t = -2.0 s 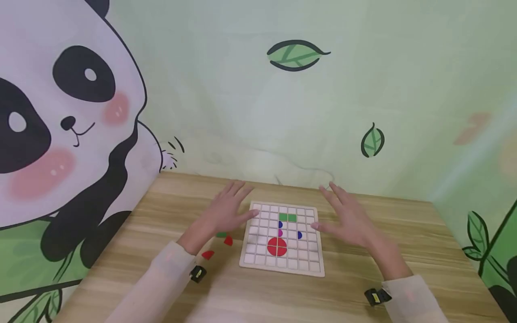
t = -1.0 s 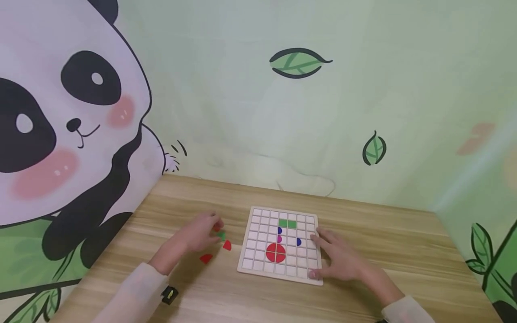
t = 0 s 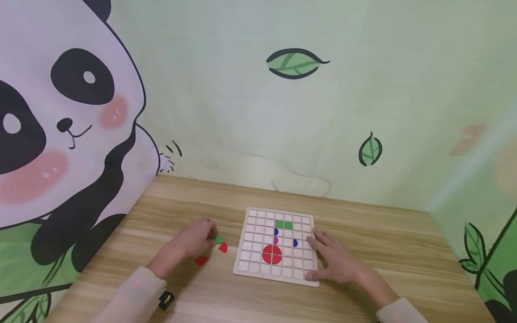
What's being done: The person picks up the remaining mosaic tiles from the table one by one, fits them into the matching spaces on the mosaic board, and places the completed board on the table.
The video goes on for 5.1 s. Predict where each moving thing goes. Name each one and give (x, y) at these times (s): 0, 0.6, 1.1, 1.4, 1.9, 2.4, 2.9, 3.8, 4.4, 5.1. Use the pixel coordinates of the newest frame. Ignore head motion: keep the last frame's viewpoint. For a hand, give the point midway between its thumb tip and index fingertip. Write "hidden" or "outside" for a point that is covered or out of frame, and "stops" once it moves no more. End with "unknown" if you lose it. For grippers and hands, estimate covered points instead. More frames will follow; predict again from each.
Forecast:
green square tile: (218, 240) (218, 239) (217, 239) (230, 230) (266, 223) (287, 222) (297, 226) stops
left hand: (216, 234) (217, 234) (215, 231) (229, 222) (262, 216) (283, 215) (291, 217) stops

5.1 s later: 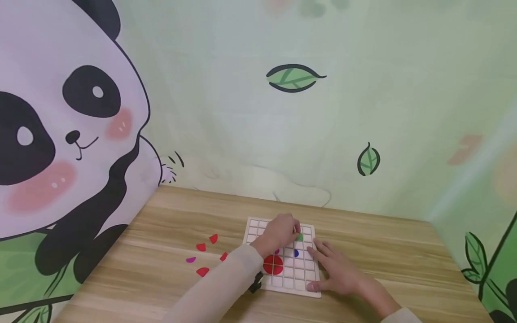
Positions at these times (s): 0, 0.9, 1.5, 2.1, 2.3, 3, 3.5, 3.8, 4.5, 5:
magenta semicircle tile: (191, 259) (191, 259) (191, 259) (191, 257) (191, 257) (200, 253) (250, 250) (274, 247) (296, 243) (297, 244)
left hand: (292, 229) (239, 227) (211, 232) (198, 250) (198, 252) (206, 250) (251, 242) (272, 238) (292, 233) (293, 236)

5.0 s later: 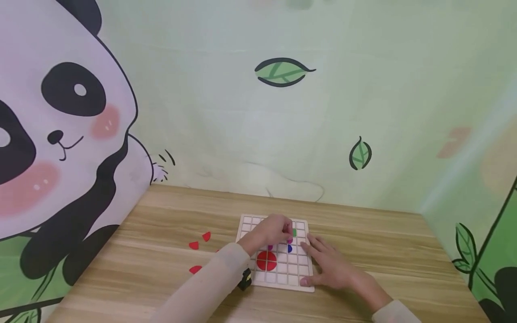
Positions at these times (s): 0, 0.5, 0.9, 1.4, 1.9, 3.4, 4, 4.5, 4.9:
red quarter-circle tile: (207, 236) (207, 236) (207, 236) (207, 236) hidden (209, 236) (211, 235) (218, 233) (235, 231)
left hand: (286, 232) (287, 233) (286, 233) (275, 228) (234, 222) (210, 232) (210, 233) (218, 228) (235, 223)

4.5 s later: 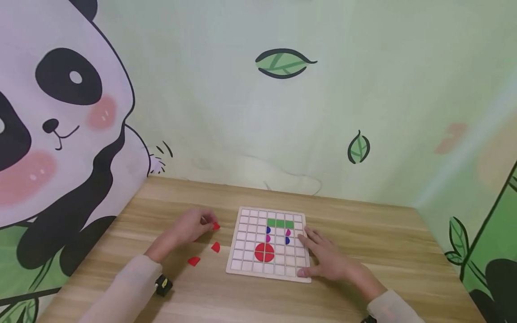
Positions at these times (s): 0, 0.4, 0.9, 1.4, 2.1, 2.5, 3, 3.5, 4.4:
red quarter-circle tile: (216, 226) (233, 224) (253, 228) (267, 231) (279, 242) (281, 247) stops
left hand: (216, 221) (234, 216) (253, 220) (265, 224) (278, 233) (279, 237) (278, 241) (276, 240) (221, 218)

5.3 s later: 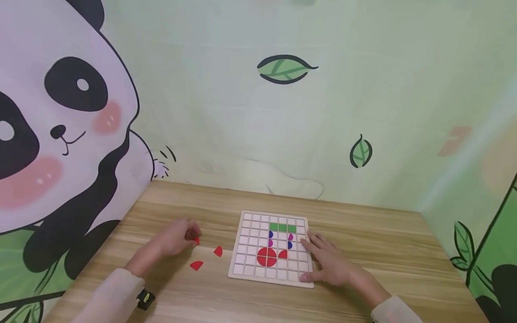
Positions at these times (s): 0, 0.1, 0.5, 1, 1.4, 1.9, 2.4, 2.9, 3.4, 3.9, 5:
red quarter-circle tile: (196, 241) (196, 242) (195, 242) (192, 246) (193, 246) (208, 244) (251, 241) (278, 242) (290, 252) stops
left hand: (201, 234) (201, 235) (200, 236) (199, 237) (197, 238) (211, 234) (248, 231) (272, 233) (285, 240) (286, 245) (249, 237)

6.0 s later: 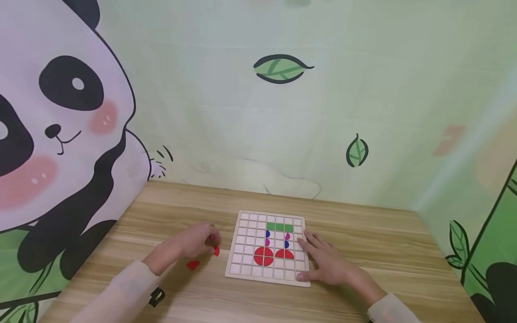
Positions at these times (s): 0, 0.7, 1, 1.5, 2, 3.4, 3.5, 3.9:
red quarter-circle tile: (216, 251) (216, 252) (223, 249) (243, 248) (260, 252) (275, 265) stops
left hand: (218, 242) (217, 242) (222, 240) (240, 238) (257, 244) (270, 254) stops

